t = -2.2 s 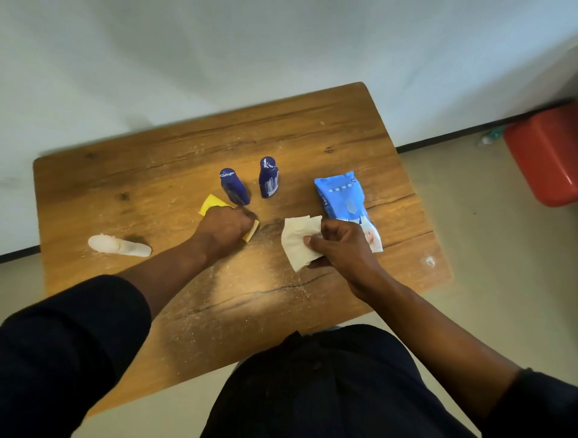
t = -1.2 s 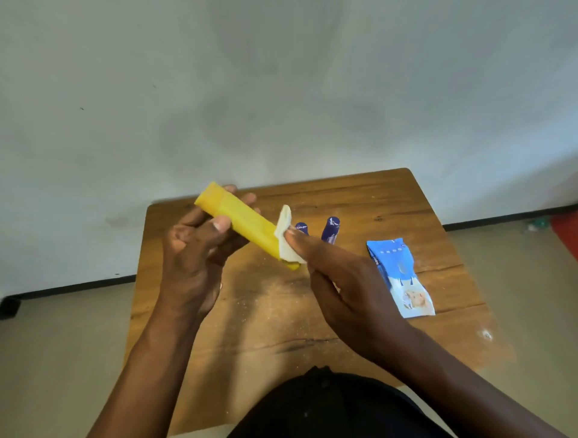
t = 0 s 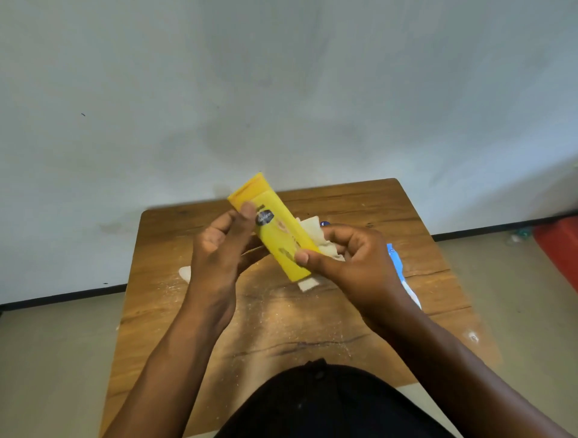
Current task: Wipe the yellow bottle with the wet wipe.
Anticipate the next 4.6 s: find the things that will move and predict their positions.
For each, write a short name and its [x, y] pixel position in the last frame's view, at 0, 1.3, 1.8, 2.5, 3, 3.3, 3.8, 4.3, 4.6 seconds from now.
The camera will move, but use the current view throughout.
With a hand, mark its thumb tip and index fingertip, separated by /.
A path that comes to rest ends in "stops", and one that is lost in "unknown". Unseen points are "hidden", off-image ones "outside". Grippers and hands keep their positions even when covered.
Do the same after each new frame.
yellow lotion bottle: [274, 228] [280, 243] [278, 244] [302, 251] [284, 238] [285, 242] [287, 235] [274, 234] [301, 240]
white wet wipe: [317, 242] [275, 197] [271, 202] [278, 199] [292, 200] [293, 209] [301, 212] [305, 211] [328, 212]
left hand: [256, 203]/[266, 209] [283, 238]/[296, 231] [285, 239]/[299, 235] [311, 253]/[307, 234] [307, 246]/[297, 202] [309, 249]/[298, 207] [311, 245]/[298, 202] [293, 244]/[282, 197] [314, 254]/[305, 205]
right hand: [301, 254]/[302, 233] [307, 232]/[280, 185] [301, 255]/[274, 204] [311, 232]/[293, 192] [315, 223]/[309, 191] [316, 227]/[306, 202] [326, 223]/[318, 209] [314, 226]/[318, 176] [331, 205]/[333, 200]

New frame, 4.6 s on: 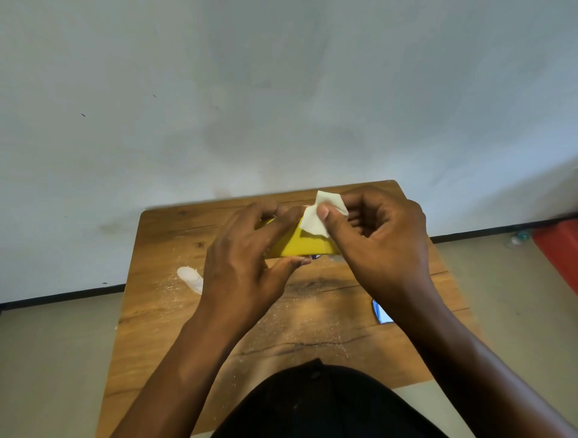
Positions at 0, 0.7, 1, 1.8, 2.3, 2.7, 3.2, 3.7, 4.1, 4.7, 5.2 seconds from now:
yellow lotion bottle: [296, 240] [305, 238] [285, 233] [289, 236] [289, 233] [291, 236] [291, 240] [285, 236] [297, 224] [287, 220] [278, 213]
white wet wipe: [322, 213] [332, 200] [317, 216] [317, 217] [320, 213] [321, 213] [319, 209] [313, 209] [333, 194] [300, 203] [293, 214]
left hand: [309, 255]/[300, 206] [315, 256]/[301, 211] [304, 250]/[290, 204] [306, 253]/[293, 205] [304, 251]/[291, 200] [308, 252]/[294, 202] [306, 256]/[292, 206] [303, 251]/[287, 201] [310, 250]/[294, 199] [300, 231]/[296, 196] [286, 223]/[293, 197]
right hand: [325, 206]/[327, 201] [326, 203]/[332, 204] [310, 228]/[316, 194] [336, 213]/[327, 191] [340, 214]/[329, 202] [341, 214]/[330, 204] [340, 211]/[325, 205] [336, 212]/[318, 209] [339, 206]/[322, 200] [313, 202]/[308, 187] [304, 215]/[300, 202]

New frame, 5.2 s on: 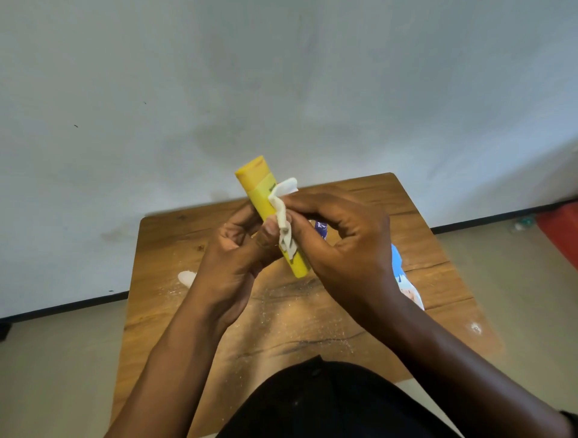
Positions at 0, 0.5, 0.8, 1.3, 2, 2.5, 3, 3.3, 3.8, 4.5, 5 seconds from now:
yellow lotion bottle: [270, 213] [247, 209] [250, 210] [250, 210] [248, 208] [246, 205] [245, 204] [252, 198] [271, 217] [266, 220] [272, 213]
white wet wipe: [284, 214] [271, 238] [270, 237] [270, 236] [281, 228] [279, 227] [291, 223] [287, 229] [290, 229] [287, 240] [289, 221]
left hand: [277, 223]/[285, 197] [231, 199]/[269, 202] [236, 200]/[278, 206] [240, 201]/[281, 210] [232, 195]/[272, 201] [229, 193]/[270, 196] [227, 194]/[259, 191] [235, 197]/[268, 181] [267, 213]/[253, 181] [258, 216]/[247, 188] [264, 210]/[258, 184]
right hand: [295, 214]/[290, 202] [284, 249]/[283, 221] [286, 242]/[284, 220] [282, 238]/[282, 218] [295, 235]/[287, 215] [292, 234]/[284, 207] [303, 227]/[294, 211] [295, 238]/[292, 214] [293, 234]/[302, 219] [290, 249]/[301, 228] [291, 230]/[301, 216]

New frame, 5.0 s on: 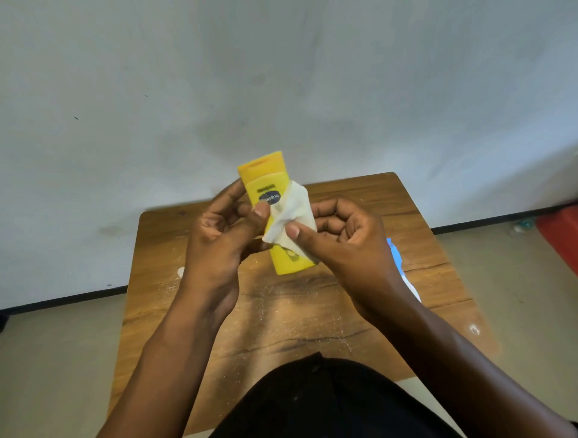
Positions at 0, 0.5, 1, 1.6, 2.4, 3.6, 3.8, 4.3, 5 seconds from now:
yellow lotion bottle: [275, 210] [262, 209] [257, 205] [263, 208] [285, 237] [240, 206] [257, 213] [300, 202] [288, 227]
white wet wipe: [292, 219] [296, 240] [267, 236] [269, 237] [287, 208] [285, 236] [296, 231] [362, 186] [324, 202]
left hand: [267, 207]/[260, 180] [259, 201]/[259, 199] [277, 233]/[270, 194] [291, 244]/[288, 199] [291, 245]/[292, 217] [220, 195]/[246, 187] [241, 199]/[270, 204] [268, 226]/[268, 210] [286, 227]/[276, 216]
right hand: [294, 228]/[304, 214] [297, 246]/[300, 230] [292, 230]/[278, 202] [296, 227]/[283, 200] [300, 219]/[290, 182] [295, 254]/[294, 227] [296, 244]/[299, 209] [349, 201]/[349, 188] [332, 210]/[326, 188]

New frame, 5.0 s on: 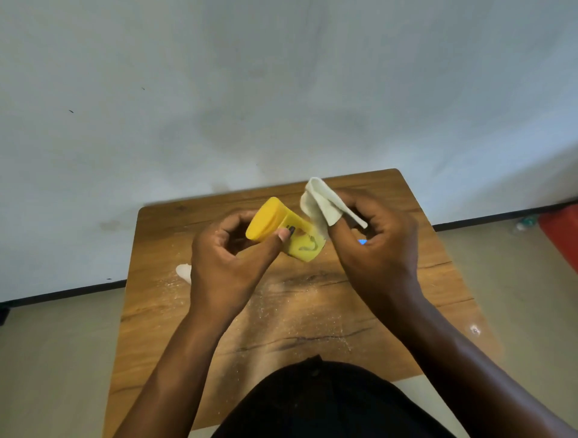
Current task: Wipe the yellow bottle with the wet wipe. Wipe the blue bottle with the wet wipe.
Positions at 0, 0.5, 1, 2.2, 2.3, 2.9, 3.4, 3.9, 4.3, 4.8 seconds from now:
yellow lotion bottle: [287, 230] [251, 244] [232, 263] [252, 219] [246, 216] [263, 253] [263, 259] [270, 257] stops
white wet wipe: [325, 204] [287, 216] [278, 230] [324, 202] [317, 211] [345, 255] [340, 266] [338, 263] [349, 262] [355, 257]
left hand: [286, 230]/[275, 218] [284, 237]/[281, 212] [285, 236]/[280, 211] [227, 213]/[211, 211] [229, 213]/[210, 212] [259, 246]/[251, 232] [258, 261]/[253, 248] [274, 249]/[257, 229] [298, 240]/[295, 218] [290, 242]/[287, 225]
right hand: [333, 212]/[327, 190] [302, 231]/[298, 205] [291, 245]/[282, 221] [336, 204]/[315, 224] [336, 212]/[316, 219] [343, 256]/[345, 242] [339, 264]/[347, 250] [337, 262]/[347, 248] [349, 261]/[358, 247] [357, 256]/[362, 239]

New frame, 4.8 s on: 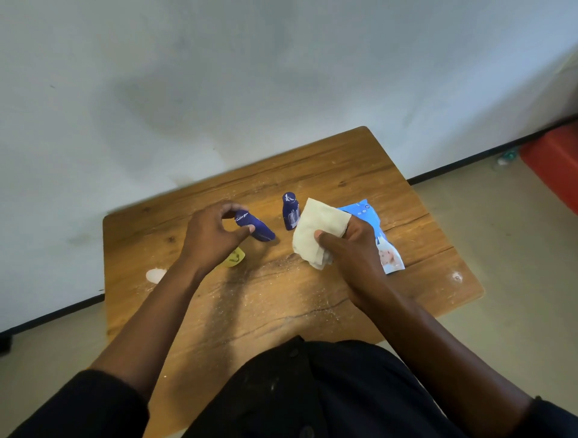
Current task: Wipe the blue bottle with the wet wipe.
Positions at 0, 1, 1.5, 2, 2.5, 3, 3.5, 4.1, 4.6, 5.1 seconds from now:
white wet wipe: [318, 232] [230, 227] [240, 249] [241, 247] [246, 242] [249, 241] [252, 241] [251, 239] [252, 239] [248, 246]
small dark blue bottle: [256, 227] [228, 254] [211, 262] [216, 260] [214, 260] [213, 260] [215, 258] [213, 257] [213, 258] [210, 261]
left hand: [252, 228]/[247, 210] [245, 243]/[218, 188] [256, 257]/[230, 186] [257, 259]/[235, 193] [262, 256]/[234, 189] [259, 255]/[221, 187] [260, 255]/[225, 185] [256, 251]/[228, 188] stops
right hand: [319, 231]/[323, 213] [247, 228]/[235, 227] [247, 234]/[248, 222] [238, 242]/[248, 226] [246, 230]/[252, 223] [251, 223]/[253, 220] [255, 223]/[257, 217] [253, 220]/[254, 214] [255, 224]/[255, 214] [252, 228]/[251, 218]

